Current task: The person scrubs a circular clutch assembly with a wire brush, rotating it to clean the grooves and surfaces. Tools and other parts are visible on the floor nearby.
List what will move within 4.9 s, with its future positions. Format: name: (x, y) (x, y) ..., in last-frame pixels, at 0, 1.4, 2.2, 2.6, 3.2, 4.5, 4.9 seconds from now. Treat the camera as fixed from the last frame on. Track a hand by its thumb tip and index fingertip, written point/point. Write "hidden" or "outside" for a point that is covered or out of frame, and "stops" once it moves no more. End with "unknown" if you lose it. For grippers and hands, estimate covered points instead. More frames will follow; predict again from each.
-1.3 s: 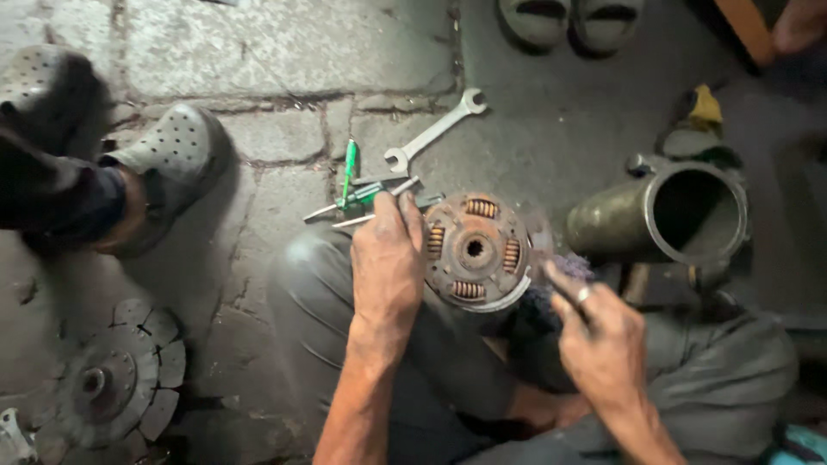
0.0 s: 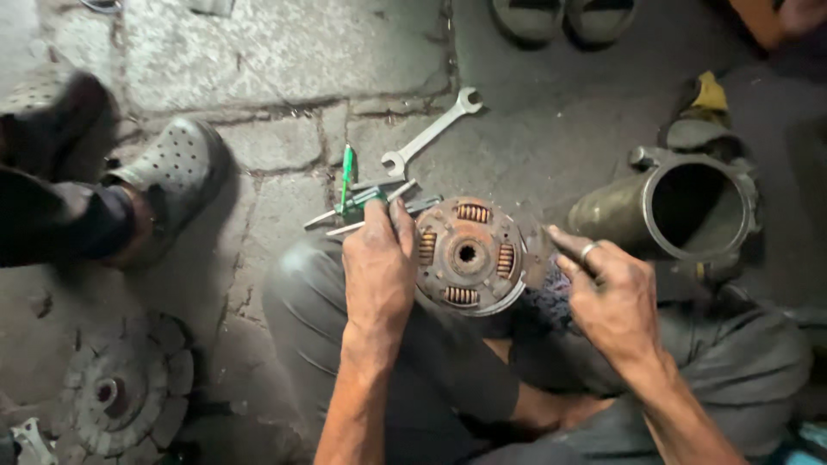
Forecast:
dark and teal scraping tool: (575, 258) (531, 291) (530, 276) (531, 281) (522, 275) (521, 224) (524, 224)
left hand: (405, 208)/(395, 223) (399, 223)/(394, 238) (401, 225)/(396, 240) (401, 223)/(396, 238) stops
right hand: (567, 270)/(559, 236) (521, 290)/(501, 252) (525, 291)/(502, 259) (528, 285)/(498, 250) (530, 282)/(486, 242) (515, 258)/(455, 232) (523, 261)/(456, 233)

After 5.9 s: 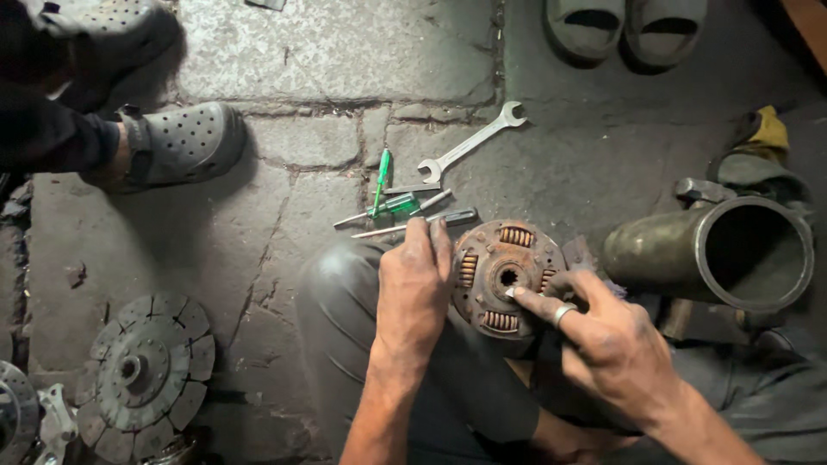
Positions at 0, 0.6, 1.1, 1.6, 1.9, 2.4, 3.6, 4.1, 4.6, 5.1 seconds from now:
dark and teal scraping tool: (563, 318) (565, 323) (554, 317) (539, 324) (534, 315) (546, 302) (573, 294) (571, 310) (581, 311) (612, 258)
right hand: (571, 337)/(521, 289) (560, 337)/(513, 286) (551, 323)/(511, 281) (533, 330)/(510, 289) (529, 312)/(514, 272) (533, 301)/(522, 262) (584, 308)/(547, 268) (575, 321)/(541, 272) (572, 326)/(542, 272) (604, 303)/(530, 279)

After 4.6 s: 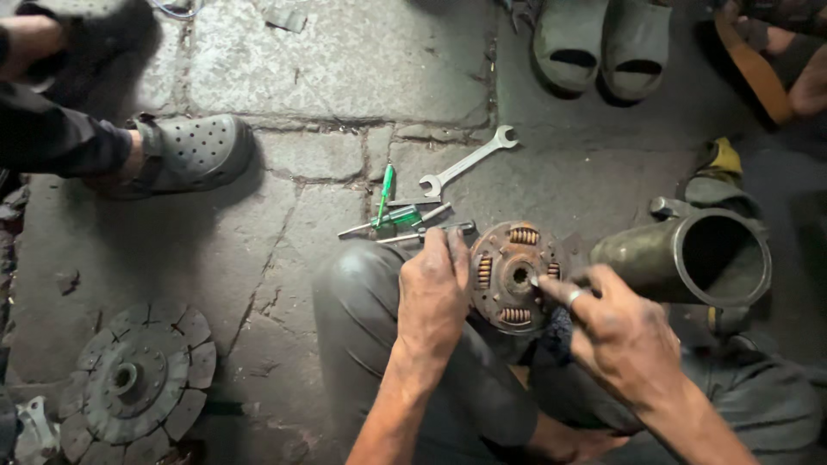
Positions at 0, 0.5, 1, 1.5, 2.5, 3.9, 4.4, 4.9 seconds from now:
dark and teal scraping tool: (576, 307) (601, 257) (588, 267) (577, 291) (558, 319) (548, 330) (542, 304) (540, 311)
right hand: (569, 321)/(540, 273) (596, 299)/(531, 277) (569, 288)/(521, 276) (565, 317)/(519, 276) (548, 326)/(517, 287) (538, 323)/(506, 284) (532, 309)/(509, 272) (529, 306)/(510, 271)

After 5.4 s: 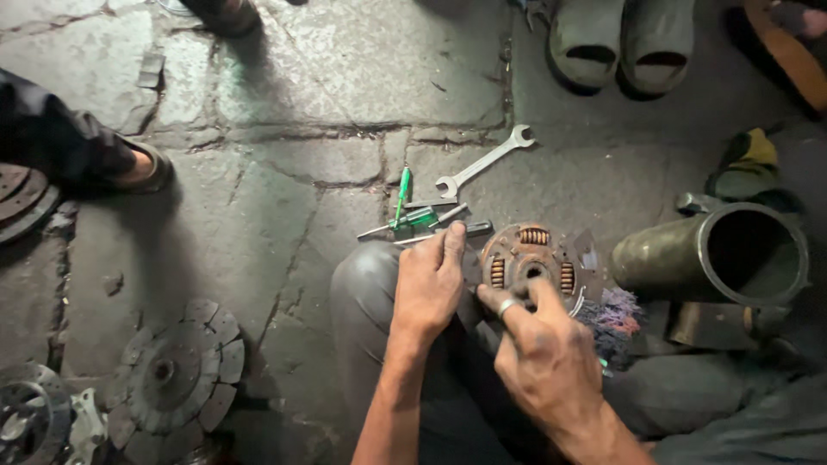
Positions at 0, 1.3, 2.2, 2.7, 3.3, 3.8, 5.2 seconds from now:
rusty clutch disc with four springs: (532, 274) (527, 269) (532, 272) (567, 281) (570, 276) (533, 256) (529, 260)
dark and teal scraping tool: (530, 325) (523, 319) (657, 327) (711, 358) (717, 350) (648, 364) (628, 320)
left hand: (459, 225)/(456, 249) (460, 223)/(462, 240) (481, 246)/(462, 247) (558, 320)/(547, 329) (530, 306)/(523, 311) (483, 235)/(471, 243) (514, 301)/(501, 197)
right hand: (517, 327)/(486, 294) (503, 333)/(473, 294) (634, 331)/(631, 302) (687, 349)/(686, 326) (695, 344)/(694, 321) (632, 350)/(623, 317) (617, 342)/(580, 293)

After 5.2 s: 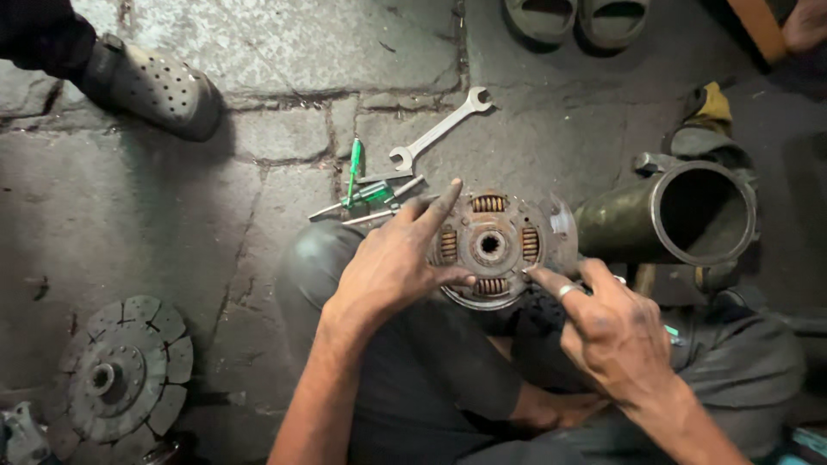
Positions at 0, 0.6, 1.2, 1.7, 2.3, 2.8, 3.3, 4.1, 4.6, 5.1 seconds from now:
dark and teal scraping tool: (589, 300) (591, 289) (584, 289) (596, 293) (554, 269) (555, 255) (561, 270) (586, 288) (585, 273) (586, 280)
right hand: (579, 322)/(541, 274) (576, 313)/(537, 264) (578, 314)/(539, 262) (588, 309)/(552, 269) (549, 278)/(531, 243) (548, 270)/(539, 240) (545, 270)/(535, 243) (582, 288)/(558, 245) (588, 282)/(563, 247) (585, 275)/(561, 240)

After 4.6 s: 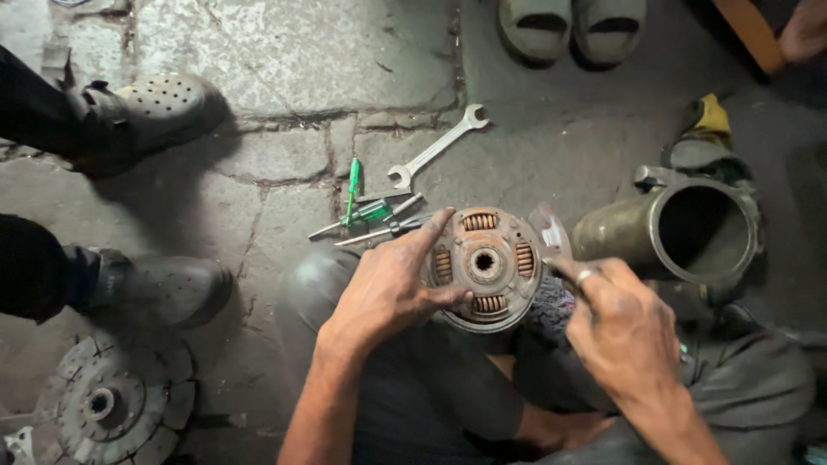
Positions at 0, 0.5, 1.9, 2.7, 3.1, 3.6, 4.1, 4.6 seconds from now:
dark and teal scraping tool: (580, 294) (581, 302) (587, 311) (597, 296) (591, 327) hidden hidden hidden
left hand: (465, 299)/(444, 209) (466, 299)/(447, 209) (467, 298)/(453, 208) (465, 297)/(454, 211) (465, 286)/(447, 184) (632, 291)/(728, 183) (646, 282)/(739, 197) (601, 231)/(655, 170)
right hand: (583, 304)/(558, 269) (581, 297)/(555, 262) (585, 307)/(562, 269) (590, 307)/(574, 272) (590, 321)/(576, 284) (652, 317)/(644, 292) (701, 300)/(696, 270) (666, 289)/(658, 253)

